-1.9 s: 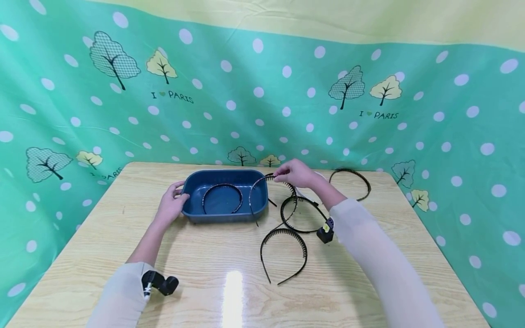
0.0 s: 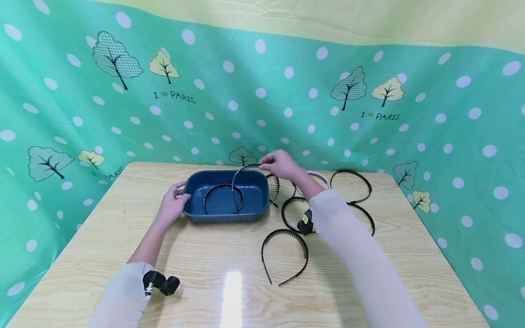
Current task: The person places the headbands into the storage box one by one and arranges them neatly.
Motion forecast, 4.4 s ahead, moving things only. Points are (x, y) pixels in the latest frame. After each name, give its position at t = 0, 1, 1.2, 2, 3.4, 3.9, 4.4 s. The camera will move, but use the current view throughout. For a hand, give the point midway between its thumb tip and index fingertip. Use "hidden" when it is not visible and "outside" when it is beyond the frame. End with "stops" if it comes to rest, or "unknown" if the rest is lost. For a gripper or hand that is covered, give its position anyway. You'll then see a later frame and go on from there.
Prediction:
thin black toothed headband: (255, 186) (246, 182) (243, 183) (233, 189) (223, 193) stops
right hand: (256, 166) (249, 163) (246, 163) (237, 171) (229, 179) stops

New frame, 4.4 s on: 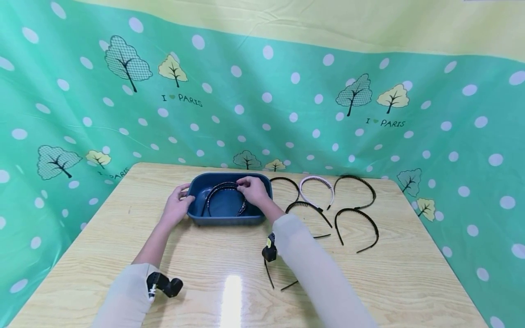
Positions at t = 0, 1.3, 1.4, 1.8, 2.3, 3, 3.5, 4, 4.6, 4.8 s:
right hand: (234, 186) (235, 185) (235, 186) (232, 187) (237, 187) (252, 180) (271, 180) (291, 184) (315, 190) (323, 193)

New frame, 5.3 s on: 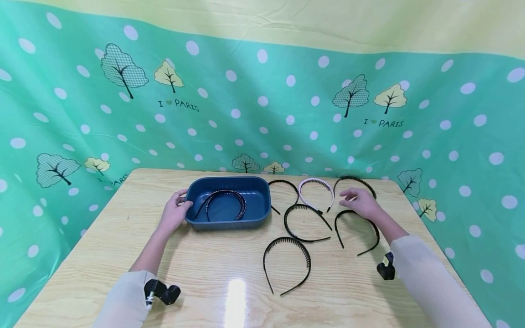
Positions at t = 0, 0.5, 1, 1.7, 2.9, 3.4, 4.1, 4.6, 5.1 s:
black plastic headband: (357, 231) (357, 231) (357, 231) (359, 230) (362, 225) (356, 218) (347, 211) (339, 207) (335, 205)
right hand: (339, 199) (354, 206) (361, 213) (362, 218) (368, 213) (364, 206) (355, 198) (348, 194) (344, 193)

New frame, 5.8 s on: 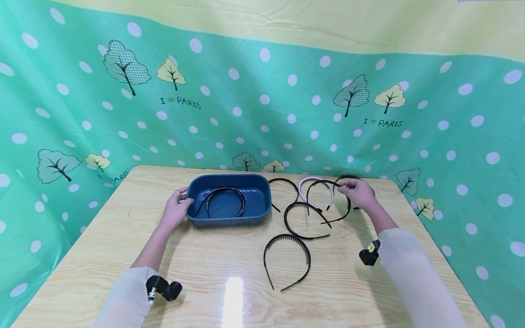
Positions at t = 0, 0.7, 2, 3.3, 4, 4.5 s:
black plastic headband: (329, 200) (322, 198) (309, 194) (299, 191) (294, 191) (289, 190)
right hand: (337, 187) (330, 184) (317, 180) (307, 177) (302, 177) (296, 176)

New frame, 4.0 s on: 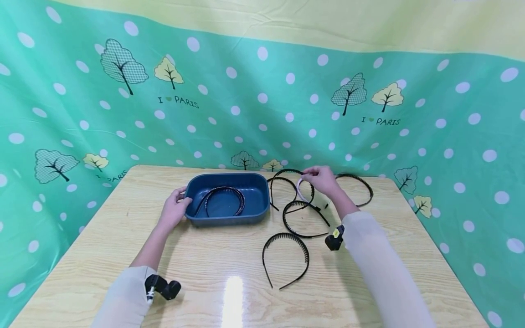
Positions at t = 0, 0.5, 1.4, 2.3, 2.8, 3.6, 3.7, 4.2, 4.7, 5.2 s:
black plastic headband: (292, 190) (288, 189) (282, 187) (274, 187) (267, 186) (260, 186) (258, 186) (249, 186) (243, 186) (237, 186)
right hand: (300, 176) (294, 174) (289, 173) (281, 173) (274, 171) (266, 170) (264, 170) (255, 169) (249, 170) (243, 171)

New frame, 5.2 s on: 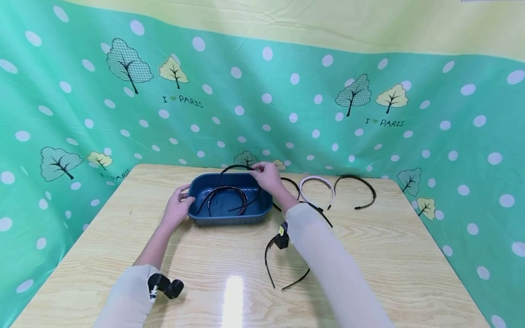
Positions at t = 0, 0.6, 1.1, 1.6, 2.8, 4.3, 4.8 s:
black plastic headband: (240, 186) (236, 190) (232, 193) (228, 197) (223, 201) stops
right hand: (247, 170) (244, 173) (237, 177) (235, 182) (233, 189) (236, 185) (240, 179)

